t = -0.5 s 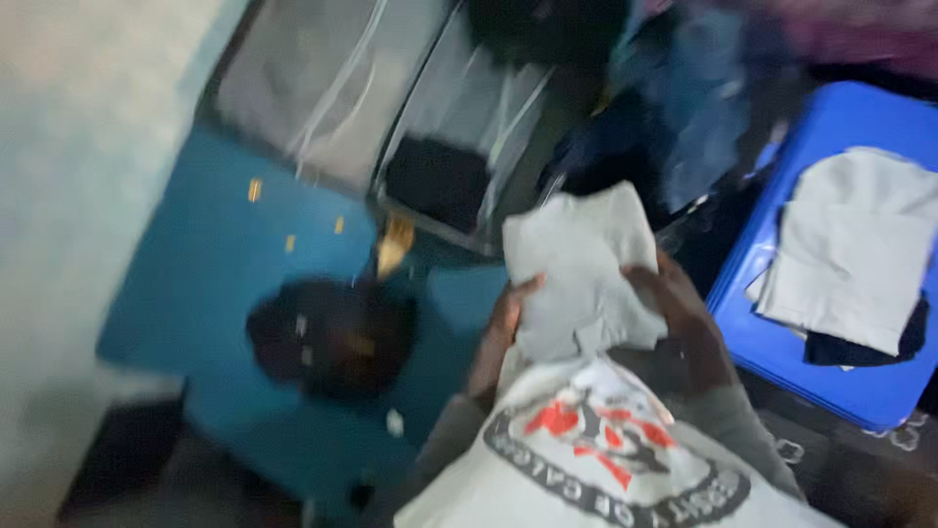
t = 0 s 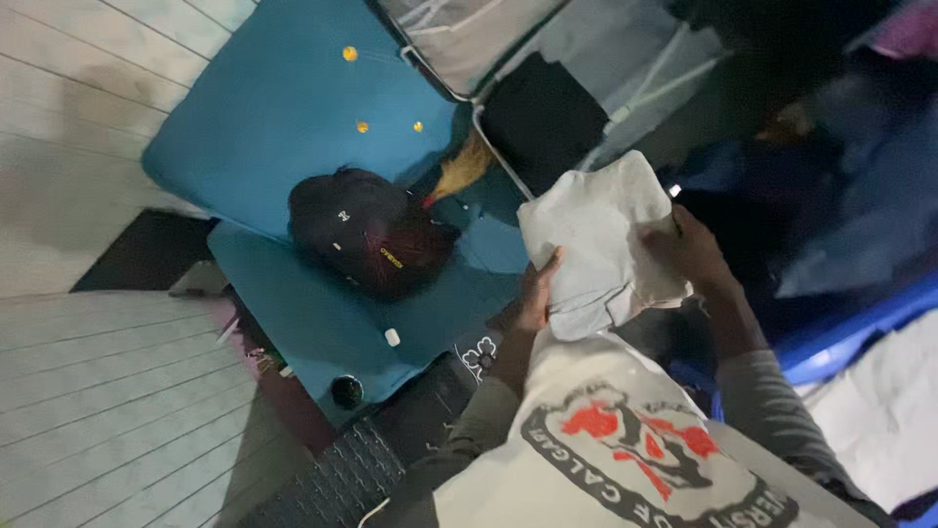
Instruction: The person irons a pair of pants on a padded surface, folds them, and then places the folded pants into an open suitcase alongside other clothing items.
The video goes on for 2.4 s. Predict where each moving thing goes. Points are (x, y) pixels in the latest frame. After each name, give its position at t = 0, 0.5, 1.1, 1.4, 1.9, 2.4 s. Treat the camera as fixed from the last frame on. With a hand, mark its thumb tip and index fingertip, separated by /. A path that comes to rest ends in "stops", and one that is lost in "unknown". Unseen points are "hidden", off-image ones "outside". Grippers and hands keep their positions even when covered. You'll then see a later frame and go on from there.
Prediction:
folded light gray pants: (604, 246) (535, 116) (523, 104) (540, 117) stops
left hand: (557, 257)/(561, 252) (519, 135)/(516, 143) (532, 122)/(506, 105) (604, 155)/(581, 137) (813, 254)/(803, 221) (874, 236)/(861, 206)
right hand: (644, 234)/(655, 212) (559, 90)/(573, 71) (540, 112)/(551, 82) (608, 168)/(638, 140) (794, 262)/(851, 253) (871, 239)/(886, 242)

